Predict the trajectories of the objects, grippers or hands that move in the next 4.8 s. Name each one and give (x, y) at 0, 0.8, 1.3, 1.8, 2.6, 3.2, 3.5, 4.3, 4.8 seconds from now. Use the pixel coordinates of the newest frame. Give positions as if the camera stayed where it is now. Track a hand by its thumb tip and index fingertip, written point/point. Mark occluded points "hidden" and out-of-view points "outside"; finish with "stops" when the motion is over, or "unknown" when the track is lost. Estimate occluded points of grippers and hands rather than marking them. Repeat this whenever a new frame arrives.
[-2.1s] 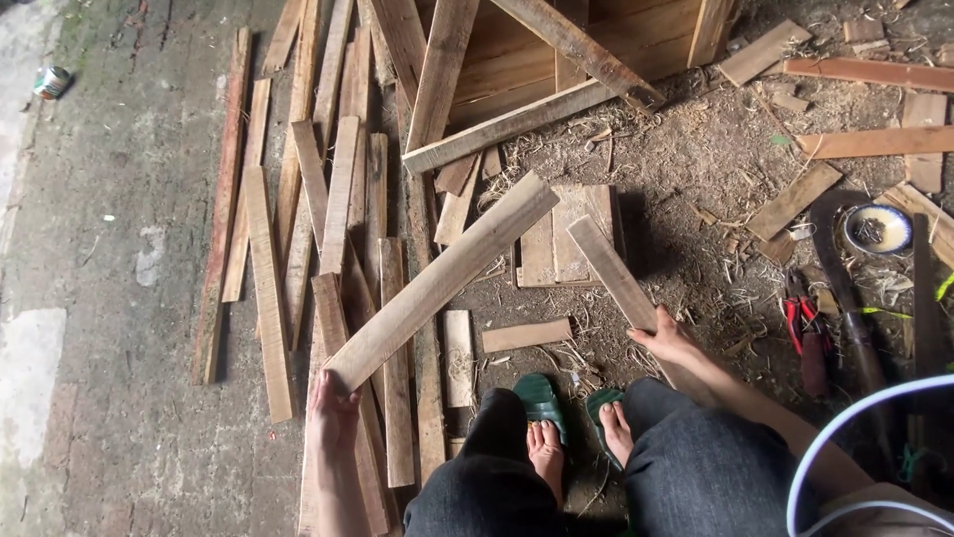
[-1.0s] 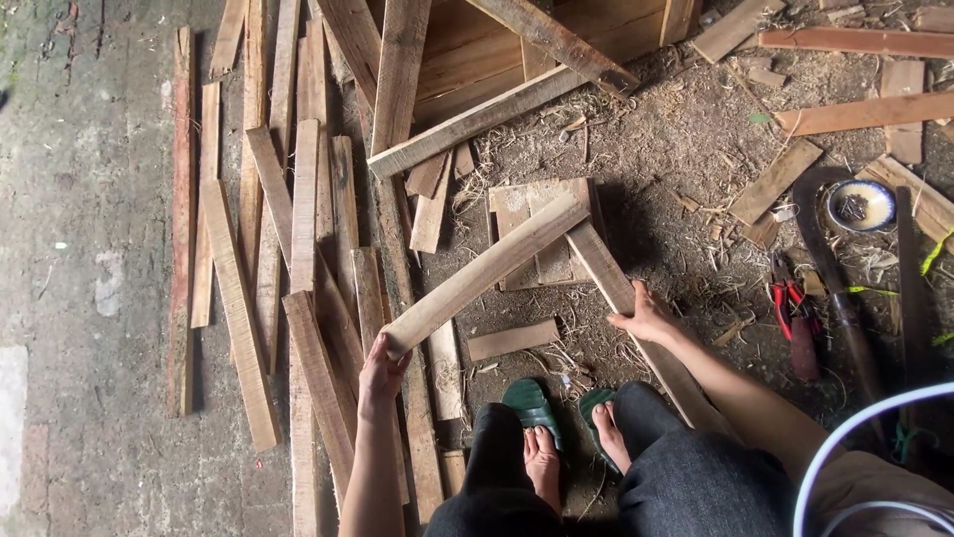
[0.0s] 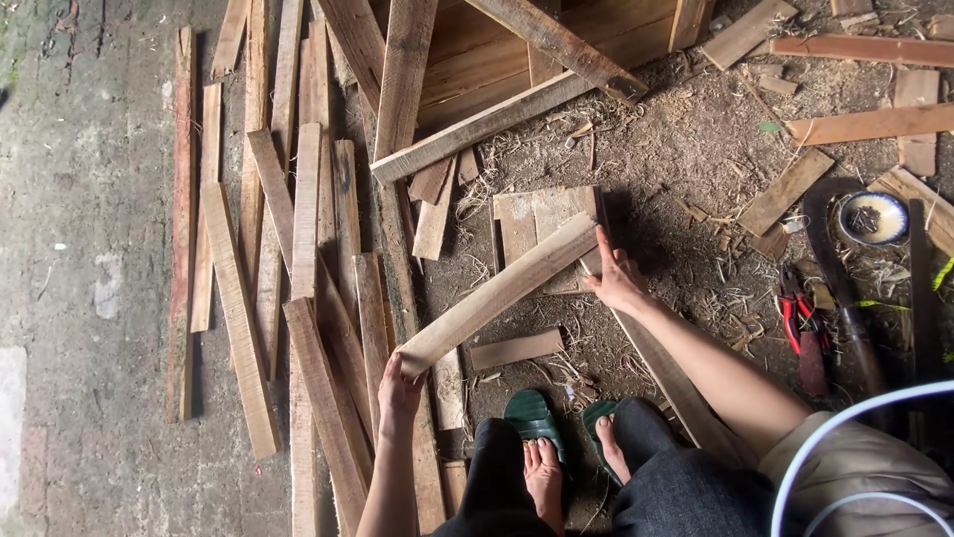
left hand: (395, 352)/(397, 346) (391, 357)/(393, 349) (393, 357)/(391, 347) (390, 353)/(388, 343) (388, 350)/(387, 341) (388, 349)/(386, 340) (390, 350)/(388, 342) (396, 336)/(391, 326) (395, 336)/(392, 326)

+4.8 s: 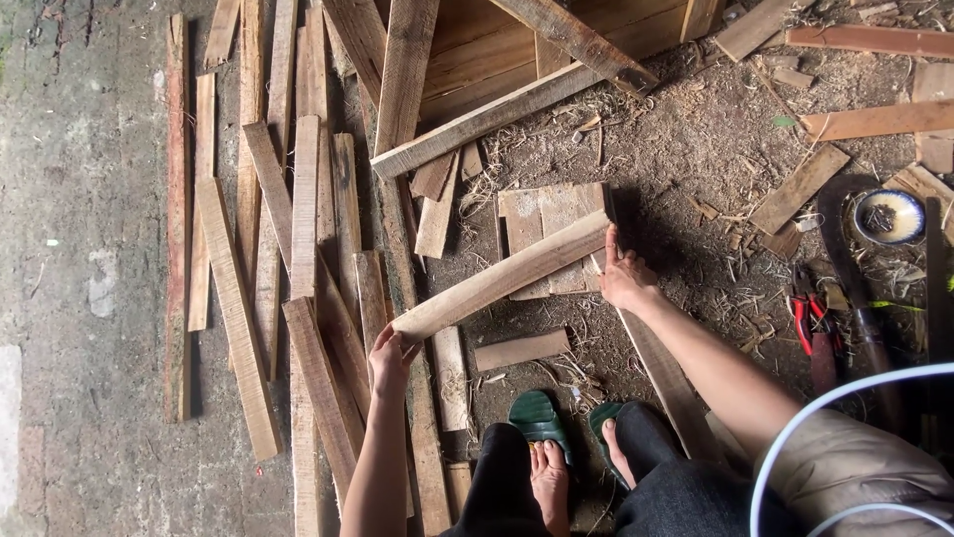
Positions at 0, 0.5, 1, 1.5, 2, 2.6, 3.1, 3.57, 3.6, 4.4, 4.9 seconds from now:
light wooden plank: (504, 277) (503, 274) (501, 274) (497, 278) (500, 287) (497, 288) (500, 293) stops
light wooden plank: (659, 361) (657, 360) (656, 361) (667, 355) (666, 357) (665, 353) (669, 347) stops
left hand: (396, 333)/(393, 323) (392, 327)/(389, 318) (392, 325)/(388, 319) (387, 331)/(383, 325) (398, 352)/(394, 346) (398, 356)/(394, 350) (406, 361)/(402, 356) (409, 366)/(405, 361) stops
right hand: (601, 280)/(616, 232) (601, 280)/(616, 233) (598, 281)/(615, 228) (601, 252)/(604, 236) (601, 243)/(603, 236) (598, 246)/(597, 239) (598, 243)/(595, 239) (600, 247)/(597, 242) (600, 247)/(597, 243) (592, 257)/(594, 241) (593, 259)/(602, 246)

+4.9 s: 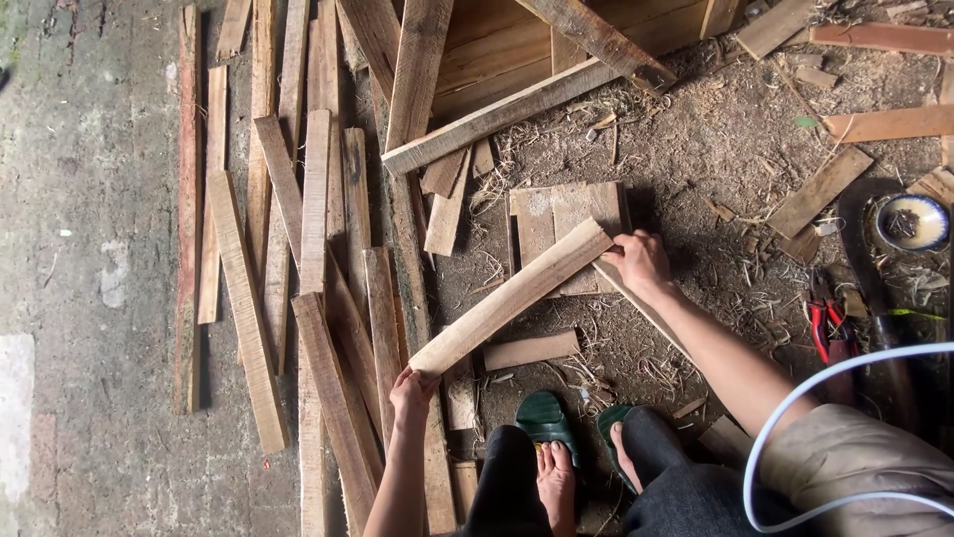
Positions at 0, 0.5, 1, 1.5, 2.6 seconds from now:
light wooden plank: (510, 298) (517, 284) (524, 262) (516, 266) (516, 260)
left hand: (415, 371)/(411, 366) (415, 352)/(410, 347) (420, 326)/(414, 323) (405, 312)/(391, 314) (608, 237)/(597, 206)
right hand: (603, 260)/(612, 247) (649, 335)/(670, 314) (634, 330)/(663, 318) (637, 336)/(663, 324) (635, 332)/(659, 303)

